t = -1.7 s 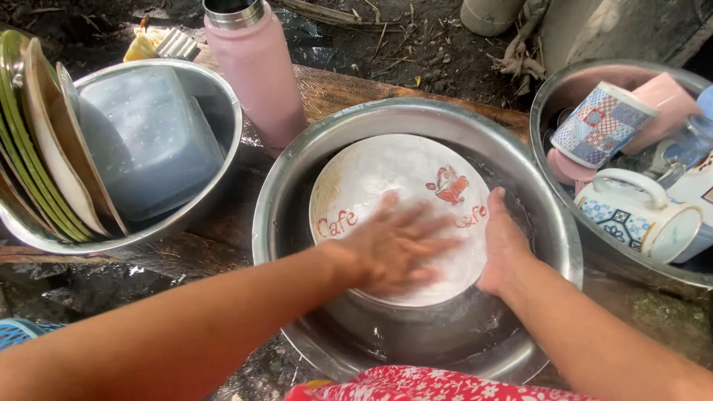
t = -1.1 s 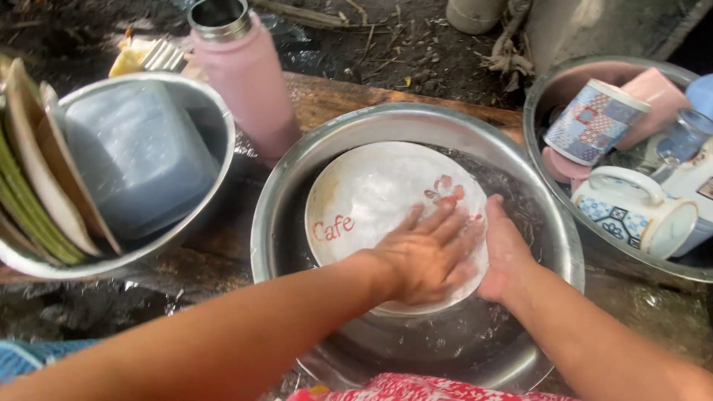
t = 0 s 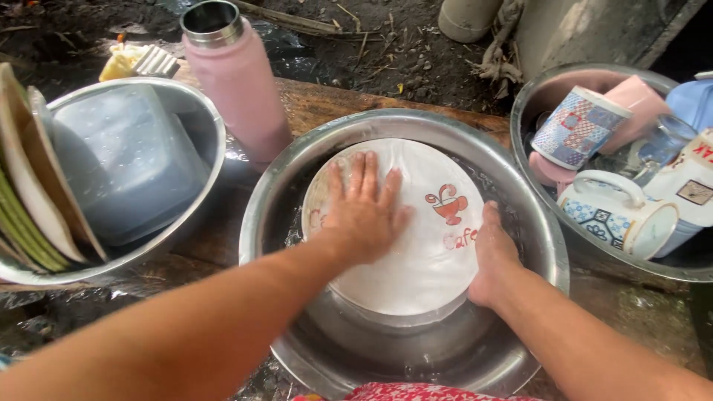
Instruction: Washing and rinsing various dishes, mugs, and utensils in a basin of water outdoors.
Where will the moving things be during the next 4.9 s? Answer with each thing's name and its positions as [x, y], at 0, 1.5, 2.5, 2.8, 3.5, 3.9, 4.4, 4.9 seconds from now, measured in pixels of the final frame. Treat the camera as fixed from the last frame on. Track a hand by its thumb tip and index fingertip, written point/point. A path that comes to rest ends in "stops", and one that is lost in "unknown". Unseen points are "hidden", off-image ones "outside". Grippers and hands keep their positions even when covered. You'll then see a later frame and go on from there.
white Cafe plate with stained rim: [393, 226] [383, 232] [386, 221] [382, 229] [377, 237] [377, 234] [380, 231] [383, 221]
left hand: [411, 208]/[396, 167] [437, 226]/[430, 181] [403, 246]/[409, 201] [455, 245]/[463, 192] [416, 281]/[437, 245] [420, 218]/[416, 174] [408, 215]/[405, 175] [399, 251]/[411, 208]
right hand: [493, 203]/[450, 218] [476, 196]/[433, 213] [481, 188]/[444, 210] [481, 197]/[450, 220] [471, 203]/[429, 224] [472, 201]/[444, 229] [476, 198]/[447, 225] [478, 193]/[450, 221]

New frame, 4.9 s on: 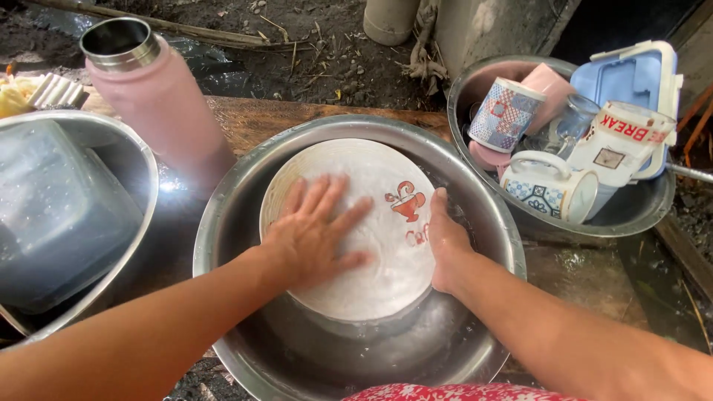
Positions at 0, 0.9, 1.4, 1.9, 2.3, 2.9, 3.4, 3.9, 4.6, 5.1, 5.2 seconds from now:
white Cafe plate with stained rim: [350, 228] [344, 235] [352, 230] [350, 229] [354, 227] [368, 230] [382, 257] [363, 249] [305, 237] outside hidden
left hand: [372, 258]/[377, 212] [418, 242]/[413, 198] [376, 216]/[370, 173] [377, 223]/[372, 179] [398, 281]/[417, 236] [358, 242]/[353, 197] [291, 250]/[296, 241] [266, 221]/[298, 220] [225, 243]/[211, 187] unknown
right hand: [440, 189]/[416, 219] [433, 192]/[421, 219] [443, 192]/[408, 212] [439, 191]/[412, 215] [442, 192]/[401, 208] [441, 200]/[414, 214] [419, 211]/[452, 199] [327, 310]/[309, 255] [347, 231]/[356, 200] [80, 273]/[108, 268] [29, 281]/[64, 275]

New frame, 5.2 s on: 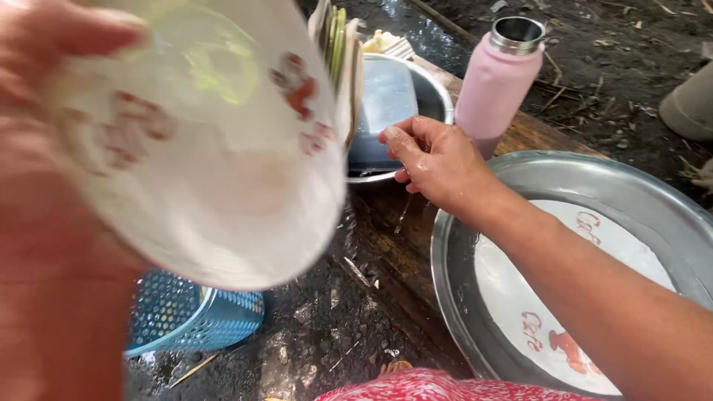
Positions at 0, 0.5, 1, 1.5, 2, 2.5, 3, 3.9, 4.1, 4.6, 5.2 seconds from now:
white Cafe plate with stained rim: [200, 128] [279, 56] [314, 47] [321, 59] stops
white Cafe plate: [568, 296] [568, 296] [568, 296] [561, 291] [568, 285] [568, 294] [554, 272] [562, 283] [570, 284] [561, 272] [559, 260]
left hand: [151, 45]/[179, 24] [312, 22]/outside [334, 34]/[297, 5] [476, 261]/[465, 217] [505, 231]/[491, 242] [486, 198]/[472, 226] [483, 217]/[480, 232] [484, 225]/[460, 226] [499, 255]/[482, 218] [494, 224]/[497, 234] [494, 232]/[494, 228]
right hand: [389, 132]/[383, 142] [411, 140]/[400, 163] [522, 266]/[546, 247] [534, 286]/[565, 258] [512, 265]/[536, 225] [503, 245]/[521, 214] [504, 238]/[527, 214] [498, 254]/[514, 218] [503, 249]/[527, 215] [501, 244]/[517, 213] [494, 239]/[512, 203]

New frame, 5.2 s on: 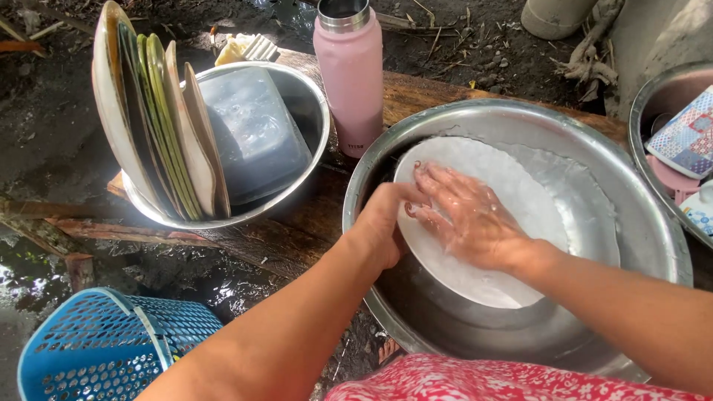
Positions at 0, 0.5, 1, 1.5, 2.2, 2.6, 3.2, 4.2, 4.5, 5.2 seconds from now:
left hand: [421, 205]/[422, 199] [409, 212]/[408, 216] [405, 175]/[406, 196] [415, 188]/[429, 195] [396, 178]/[400, 200] [386, 165]/[406, 192] [389, 167]/[405, 190] [419, 207]/[425, 202] [425, 205]/[418, 171] [419, 203]/[414, 205]
right hand: [426, 209]/[432, 165] [445, 210]/[455, 167] [431, 214]/[438, 177] [430, 198]/[442, 166] [437, 207]/[445, 175] [438, 203]/[448, 181] [407, 224]/[414, 187] [442, 207]/[455, 171] [446, 199]/[466, 167] [456, 195]/[478, 174]

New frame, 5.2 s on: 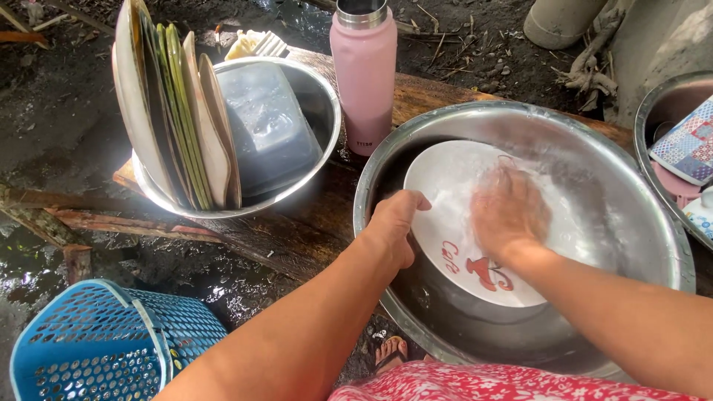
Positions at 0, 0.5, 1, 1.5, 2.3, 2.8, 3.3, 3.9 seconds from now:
white Cafe plate: [490, 223] [496, 226] [504, 233] [504, 238] [264, 54] outside [85, 96] [87, 119]
pink steel water bottle: [364, 75] [364, 75] [364, 75] [364, 75] [364, 75] [352, 64] [480, 82] [504, 248]
left hand: [427, 202]/[420, 205] [424, 218]/[415, 194] [436, 198]/[443, 200] [438, 208]/[444, 203] outside outside [126, 68]/[67, 33] [394, 198]/[397, 169]
right hand: [463, 196]/[484, 175] [437, 224]/[445, 179] [441, 201]/[448, 162] [453, 210]/[472, 168] [404, 96]/[451, 57] [346, 64]/[388, 3] outside [439, 206]/[477, 165]

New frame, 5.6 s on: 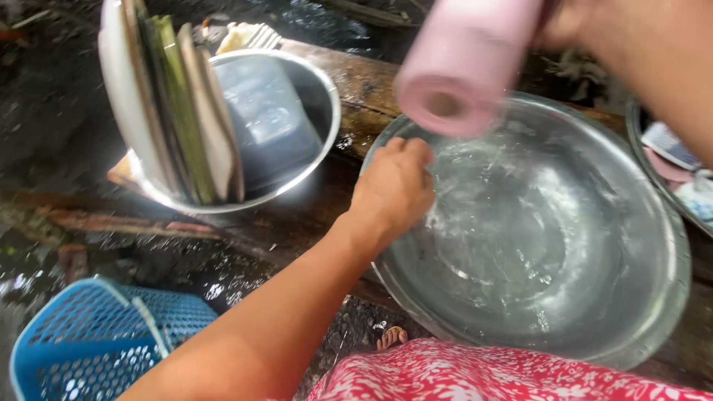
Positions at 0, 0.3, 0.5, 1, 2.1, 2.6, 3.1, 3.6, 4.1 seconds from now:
pink steel water bottle: hidden [391, 57] [395, 76] [388, 58] stops
blue and red patchwork mug: [671, 145] [671, 145] [671, 145] [671, 145] [562, 143] [479, 198] [480, 171] [476, 169] [469, 169]
left hand: [420, 177]/[423, 159] [432, 229]/[435, 220] [432, 232]/[434, 221] [433, 235]/[429, 220] [522, 222]/[522, 191] [477, 254]/[455, 236] [487, 220]/[473, 197] [489, 208]/[464, 214] [471, 211]/[453, 214]

